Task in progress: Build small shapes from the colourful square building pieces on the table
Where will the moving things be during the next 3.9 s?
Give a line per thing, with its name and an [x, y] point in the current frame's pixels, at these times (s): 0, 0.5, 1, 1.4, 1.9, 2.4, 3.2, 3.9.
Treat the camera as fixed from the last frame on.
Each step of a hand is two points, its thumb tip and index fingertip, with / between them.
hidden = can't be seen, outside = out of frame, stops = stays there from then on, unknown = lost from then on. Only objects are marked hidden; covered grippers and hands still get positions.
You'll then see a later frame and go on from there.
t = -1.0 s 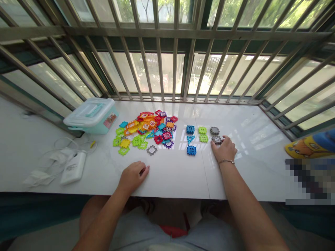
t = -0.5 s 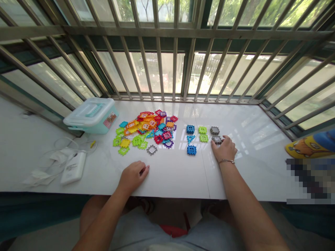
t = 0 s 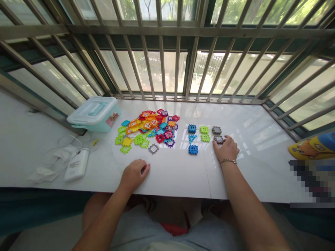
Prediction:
yellow square building piece: [127, 142] [127, 142] [127, 142] [127, 142] [127, 143] [119, 142] [116, 145] [113, 148]
left hand: [148, 166]/[144, 171] [146, 164]/[145, 165] [142, 160]/[138, 154] [133, 146]/[125, 139] [131, 144]/[125, 141] [125, 142]/[117, 141] [130, 143]/[123, 138] [138, 149]/[133, 142]

